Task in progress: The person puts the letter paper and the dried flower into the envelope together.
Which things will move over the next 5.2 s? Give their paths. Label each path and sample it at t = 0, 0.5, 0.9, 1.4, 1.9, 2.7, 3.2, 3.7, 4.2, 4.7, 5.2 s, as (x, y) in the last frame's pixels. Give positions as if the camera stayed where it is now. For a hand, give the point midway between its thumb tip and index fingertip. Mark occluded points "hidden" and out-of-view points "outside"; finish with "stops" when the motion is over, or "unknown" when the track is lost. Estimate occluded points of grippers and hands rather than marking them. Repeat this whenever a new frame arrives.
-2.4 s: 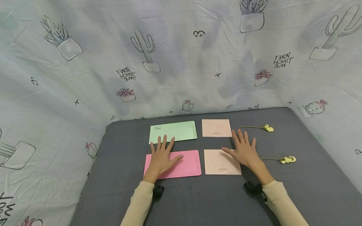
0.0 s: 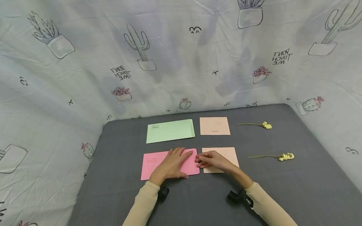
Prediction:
right hand: (196, 159) (194, 163) (193, 164) (193, 165) (194, 167) (194, 164) (208, 156) (227, 152) (229, 155) (230, 154) (234, 155)

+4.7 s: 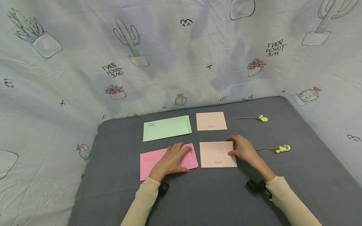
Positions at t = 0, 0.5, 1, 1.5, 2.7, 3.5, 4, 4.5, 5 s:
peach letter paper: (218, 154) (218, 154) (217, 152) (217, 145) (208, 153) (208, 153) (208, 152) (206, 152) (205, 153)
right hand: (227, 147) (231, 149) (229, 146) (230, 140) (220, 146) (219, 145) stops

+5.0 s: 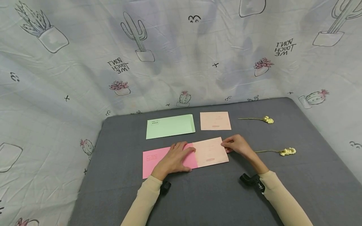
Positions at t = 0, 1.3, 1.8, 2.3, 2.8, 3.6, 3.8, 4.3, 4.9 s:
peach letter paper: (208, 153) (201, 153) (197, 154) (199, 154) (199, 154) stops
right hand: (220, 145) (215, 147) (209, 149) (203, 150) (200, 151) (198, 152) (197, 152) (196, 153) (193, 154)

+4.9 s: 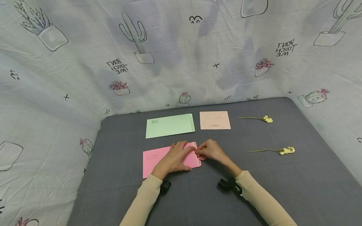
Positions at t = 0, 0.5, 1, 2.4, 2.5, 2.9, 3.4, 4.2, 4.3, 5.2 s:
yellow dried flower: (281, 151) (281, 151) (281, 151) (281, 151) (281, 151) (281, 151) (281, 151) (276, 151) (276, 150) (268, 148)
right hand: (194, 154) (193, 154) (193, 154) (222, 145) (227, 145) (251, 143) (276, 148) (283, 154) (283, 154) (276, 151)

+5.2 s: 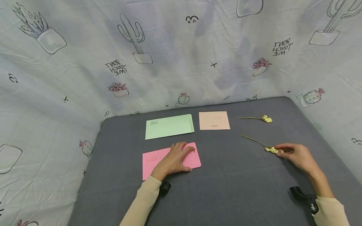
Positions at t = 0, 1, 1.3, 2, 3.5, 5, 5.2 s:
yellow dried flower: (266, 148) (238, 147) (233, 149) (221, 149) (213, 150) (200, 152) (198, 153)
right hand: (275, 152) (246, 148) (241, 148) (229, 147) (220, 148) (204, 150) (202, 150)

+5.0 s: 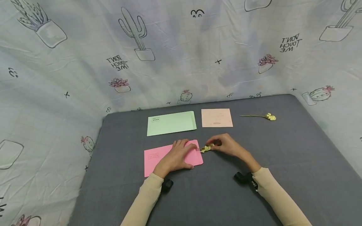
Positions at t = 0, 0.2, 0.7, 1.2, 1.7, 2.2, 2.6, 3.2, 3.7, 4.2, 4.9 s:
right hand: (207, 147) (205, 148) (201, 147) (198, 147) (196, 148) (199, 146) (196, 147) (195, 147) (197, 147) (204, 143) (203, 140)

